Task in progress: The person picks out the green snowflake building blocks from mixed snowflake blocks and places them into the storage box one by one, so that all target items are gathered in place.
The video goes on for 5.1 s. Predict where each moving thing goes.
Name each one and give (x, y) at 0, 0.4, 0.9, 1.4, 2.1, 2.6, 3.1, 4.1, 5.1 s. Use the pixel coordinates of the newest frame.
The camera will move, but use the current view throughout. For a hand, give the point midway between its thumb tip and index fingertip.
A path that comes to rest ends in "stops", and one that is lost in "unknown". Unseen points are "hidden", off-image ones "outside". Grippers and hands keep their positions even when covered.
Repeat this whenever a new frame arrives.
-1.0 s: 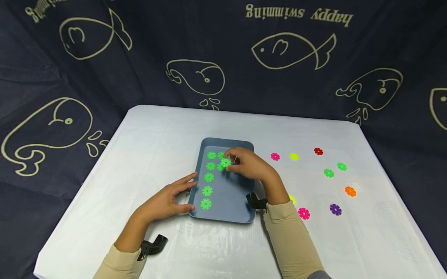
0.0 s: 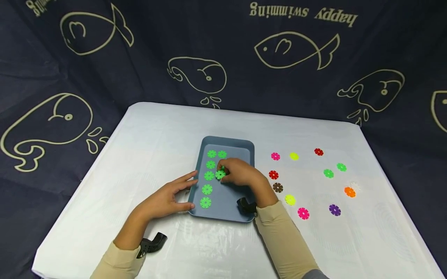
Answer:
right hand: (220, 178) (220, 180) (220, 180) (220, 179) (236, 164) (288, 159) (326, 167) (330, 176) (331, 176)

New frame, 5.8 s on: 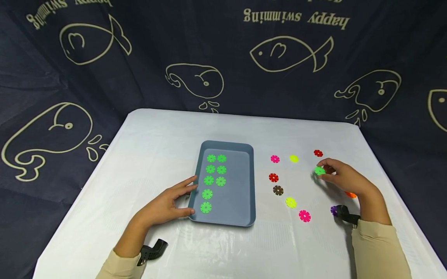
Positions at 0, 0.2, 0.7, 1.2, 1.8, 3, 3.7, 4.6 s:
green snowflake block: (319, 170) (314, 170) (296, 169) (279, 169) (256, 175) (224, 193) (220, 194) (220, 195)
right hand: (319, 174) (315, 174) (297, 172) (280, 173) (256, 178) (224, 198) (219, 198) (223, 193)

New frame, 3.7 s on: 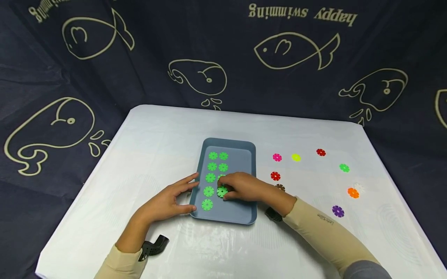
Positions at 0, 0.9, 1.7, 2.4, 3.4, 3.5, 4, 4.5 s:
right hand: (221, 196) (225, 191) (274, 163) (328, 159) (347, 167) stops

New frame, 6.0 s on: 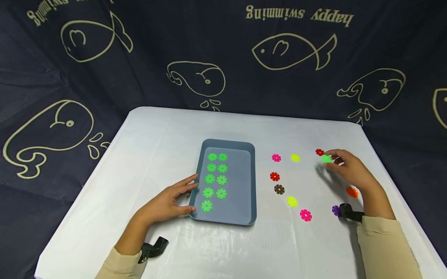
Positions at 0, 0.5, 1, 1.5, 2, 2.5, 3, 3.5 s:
green snowflake block: (327, 159) (303, 157) (279, 162) (255, 172) (231, 192) (223, 203) (221, 207) hidden
right hand: (326, 160) (304, 158) (279, 166) (254, 178) (230, 197) (221, 208) (220, 213) unknown

